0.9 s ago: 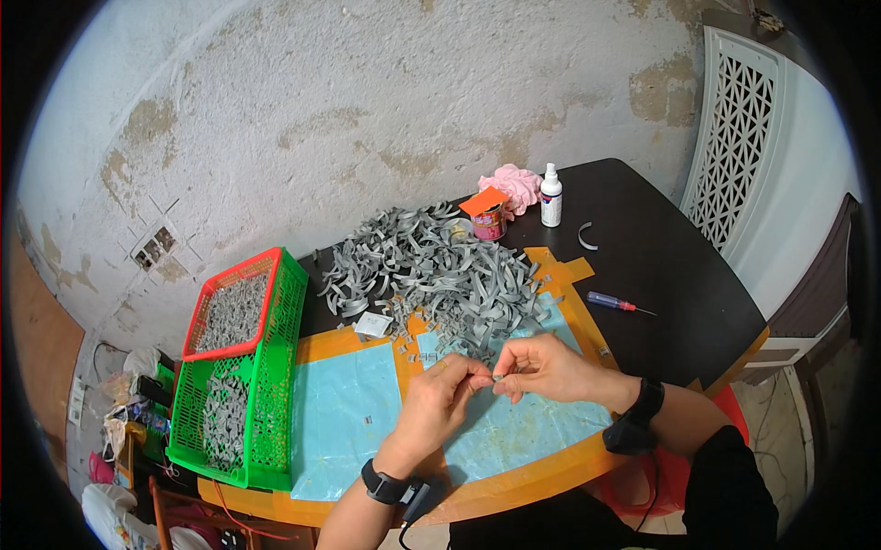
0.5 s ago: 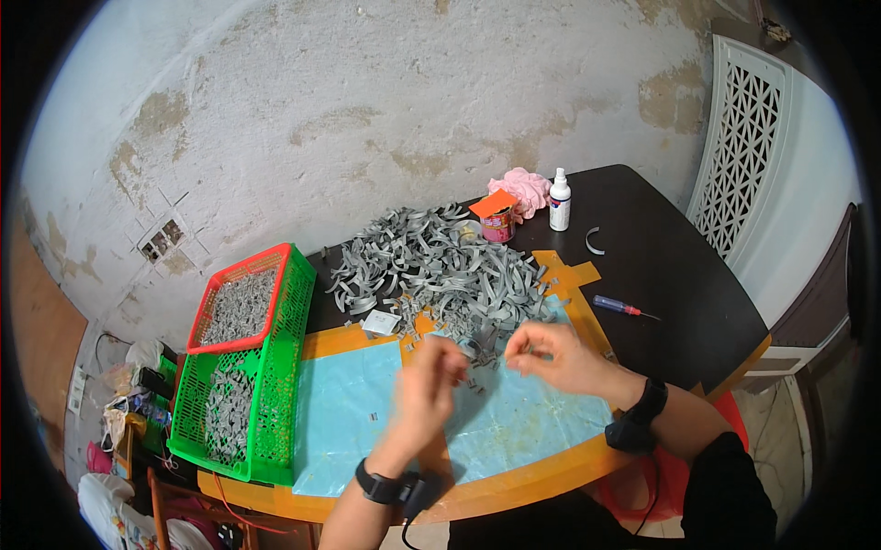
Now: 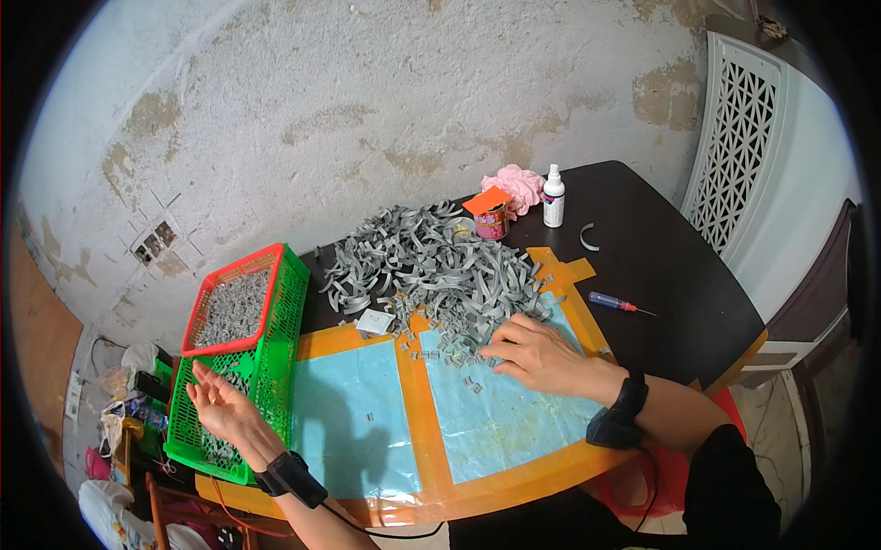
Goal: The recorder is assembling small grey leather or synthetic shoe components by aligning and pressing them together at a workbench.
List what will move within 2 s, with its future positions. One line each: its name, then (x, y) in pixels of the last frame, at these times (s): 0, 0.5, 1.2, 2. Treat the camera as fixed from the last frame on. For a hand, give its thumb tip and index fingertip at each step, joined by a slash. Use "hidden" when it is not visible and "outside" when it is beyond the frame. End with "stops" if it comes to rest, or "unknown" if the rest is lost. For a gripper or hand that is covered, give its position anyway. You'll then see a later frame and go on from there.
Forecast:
left hand: (196, 385)/(193, 380) (469, 367)/(470, 354) (475, 381)/(470, 375) (472, 297)/(452, 283)
right hand: (503, 368)/(495, 357) (507, 359)/(509, 353) (508, 368)/(497, 344) (486, 299)/(488, 272)

